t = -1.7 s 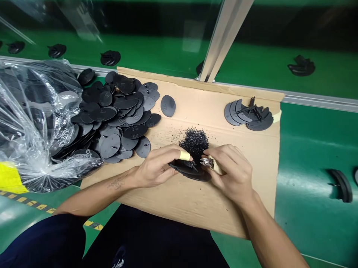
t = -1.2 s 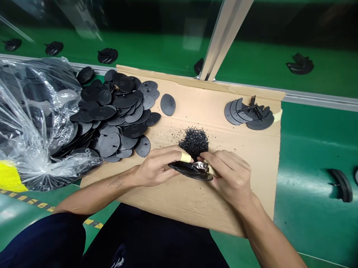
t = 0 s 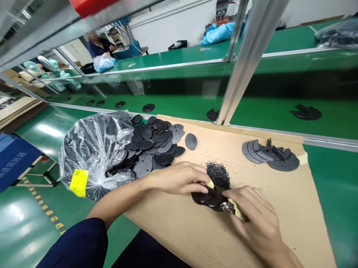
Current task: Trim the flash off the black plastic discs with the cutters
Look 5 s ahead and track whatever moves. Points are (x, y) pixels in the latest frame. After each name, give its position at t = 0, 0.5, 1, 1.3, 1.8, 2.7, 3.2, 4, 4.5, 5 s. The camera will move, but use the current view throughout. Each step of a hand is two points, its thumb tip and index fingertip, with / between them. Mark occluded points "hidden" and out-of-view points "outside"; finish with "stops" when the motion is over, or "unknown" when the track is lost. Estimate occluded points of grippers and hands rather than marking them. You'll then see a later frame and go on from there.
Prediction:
yellow-handled cutters: (232, 208) (229, 201) (230, 200) (240, 202) (254, 195) (241, 199) (237, 199) (234, 201) (232, 213) (230, 211)
black plastic disc assembly: (208, 197) (188, 111) (178, 113) stops
black curved plastic part: (213, 115) (213, 115) (211, 119) (198, 115) (232, 195) (221, 196) (213, 195) (210, 193) (210, 199) (208, 199)
black oval plastic disc: (191, 141) (191, 141) (191, 141) (191, 141) (190, 140) (200, 178) (204, 188) (205, 189) (204, 200) (203, 201)
left hand: (210, 189)/(207, 190) (183, 109)/(185, 110) (213, 112)/(213, 113) (199, 114)/(198, 114) (203, 150)/(198, 146) (211, 181)/(211, 168) (206, 181)/(203, 175) (210, 189)/(213, 180) (214, 202)/(218, 190) (212, 199)/(219, 192)
right hand: (230, 196)/(221, 194) (239, 197)/(225, 188) (241, 196)/(226, 186) (233, 193)/(227, 185) (233, 189)/(229, 184) (221, 190)/(223, 190) (215, 191)/(221, 193) (214, 192)/(215, 193) (220, 202)/(213, 197) (217, 202)/(211, 198)

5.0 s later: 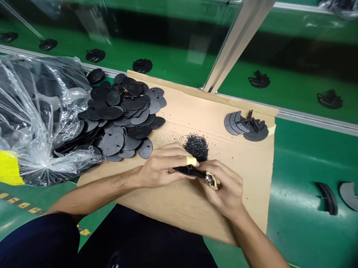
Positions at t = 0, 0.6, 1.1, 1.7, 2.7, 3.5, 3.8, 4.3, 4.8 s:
yellow-handled cutters: (211, 180) (216, 180) (217, 188) (207, 192) (213, 178) (209, 171) (206, 172) (208, 166) (211, 167)
black curved plastic part: (191, 172) (195, 171) (191, 171) (192, 176) (186, 184) (190, 169) (189, 171) (188, 165) (189, 164)
black oval plastic disc: (185, 170) (188, 169) (184, 170) (187, 177) (172, 182) (184, 169) (184, 172) (181, 164) (182, 164)
left hand: (195, 172)/(204, 164) (196, 174)/(205, 164) (195, 175)/(197, 167) (188, 169)/(198, 168) (193, 176)/(193, 175) (189, 167)/(200, 162) (190, 171)/(199, 167) (191, 170)/(199, 163) (188, 162)/(193, 160)
right hand: (199, 173)/(194, 170) (200, 172)/(197, 170) (203, 176)/(197, 174) (207, 175)/(197, 175) (193, 175)/(195, 176) (211, 164)/(201, 157) (207, 163)/(200, 158) (215, 160)/(206, 158) (207, 162)/(202, 156)

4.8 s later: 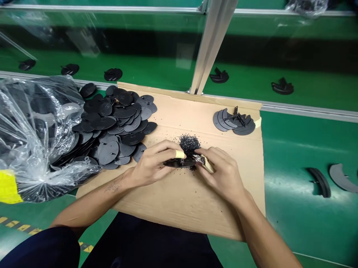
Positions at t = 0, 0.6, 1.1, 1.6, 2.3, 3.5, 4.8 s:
yellow-handled cutters: (204, 162) (217, 165) (200, 167) (197, 161) (209, 167) (202, 166) (224, 157)
black curved plastic part: (182, 162) (184, 158) (189, 171) (191, 169) (190, 157) hidden (144, 72)
black oval plastic disc: (177, 162) (179, 158) (183, 170) (185, 168) (183, 156) hidden hidden
black curved plastic part: (219, 76) (219, 76) (219, 76) (219, 76) (219, 76) hidden (204, 161)
left hand: (180, 159)/(185, 157) (176, 156)/(185, 153) (180, 165)/(189, 164) (179, 165)/(190, 161) (187, 147)/(186, 152) (193, 64)/(191, 61) (169, 138)/(173, 137)
right hand: (200, 158)/(194, 153) (206, 157)/(200, 154) (199, 157)/(195, 157) (208, 155)/(198, 152) (213, 157)/(203, 155) (212, 161)/(202, 155) (209, 150)/(213, 158)

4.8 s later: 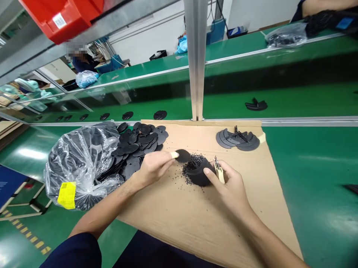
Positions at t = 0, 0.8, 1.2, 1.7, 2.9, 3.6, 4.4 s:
yellow-handled cutters: (219, 170) (211, 172) (209, 175) (207, 177) (201, 190) (197, 184) (198, 180)
black curved plastic part: (199, 172) (199, 187) (196, 185) (193, 185) (190, 190) (187, 190) (191, 187)
black oval plastic disc: (182, 156) (188, 171) (186, 173) (184, 175) (180, 184) (179, 185) (183, 184)
left hand: (173, 157)/(177, 156) (184, 170)/(184, 166) (186, 173)/(187, 164) (186, 173)/(190, 164) (187, 183)/(190, 176) (187, 187)/(188, 179) (190, 182)/(188, 176)
right hand: (204, 164)/(211, 172) (195, 171)/(199, 174) (193, 172)/(196, 175) (191, 172)/(196, 176) (195, 183)/(188, 183) (197, 178)/(190, 174) (206, 175)/(198, 171)

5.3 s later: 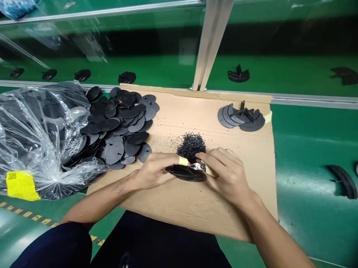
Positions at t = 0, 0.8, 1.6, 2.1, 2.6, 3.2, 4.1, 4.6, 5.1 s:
yellow-handled cutters: (202, 167) (199, 171) (201, 168) (208, 168) (202, 168) (202, 169) (200, 172) (204, 176) (225, 161)
black curved plastic part: (127, 78) (127, 78) (127, 78) (127, 78) (125, 77) (123, 76) (108, 75) stops
black curved plastic part: (187, 173) (187, 175) (186, 164) (179, 128) (156, 76) stops
black oval plastic disc: (181, 172) (181, 175) (179, 163) (174, 128) hidden hidden hidden hidden hidden
black curved plastic part: (238, 75) (238, 75) (238, 75) (238, 75) (238, 75) (238, 75) (217, 127) (197, 174) (209, 164)
left hand: (184, 170)/(189, 165) (186, 173)/(189, 167) (183, 159)/(186, 156) (175, 121)/(175, 121) (143, 69)/(140, 63) (129, 71)/(125, 68) (191, 65)/(188, 67) (191, 151)/(181, 155) (154, 98)/(159, 97)
right hand: (202, 160)/(195, 156) (201, 160)/(193, 158) (205, 160)/(198, 160) (217, 160)/(203, 154) (215, 163)/(201, 159) (211, 162)/(199, 156) (209, 165)/(199, 160) (206, 166)/(193, 160) (208, 154)/(211, 158)

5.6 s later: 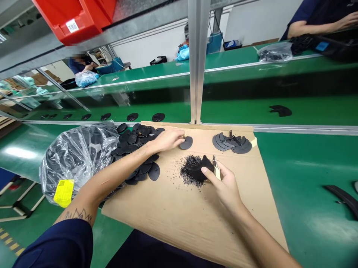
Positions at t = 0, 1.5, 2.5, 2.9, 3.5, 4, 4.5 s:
yellow-handled cutters: (216, 169) (209, 174) (202, 182) (202, 182) (201, 187) stops
black curved plastic part: (200, 170) (196, 178) (187, 175) (186, 175) (181, 177) stops
black oval plastic disc: (186, 142) (187, 170) (185, 177) (180, 176) (177, 179) (178, 179) (180, 179)
left hand: (181, 138)/(181, 139) (187, 171)/(187, 164) (186, 179)/(191, 170) (186, 177)/(188, 169) (185, 180)/(189, 169) (184, 179)/(189, 170) (184, 179)/(187, 172)
right hand: (201, 165)/(205, 169) (194, 173)/(194, 170) (190, 178)/(190, 176) (190, 177)/(189, 177) (194, 183)/(184, 177) stops

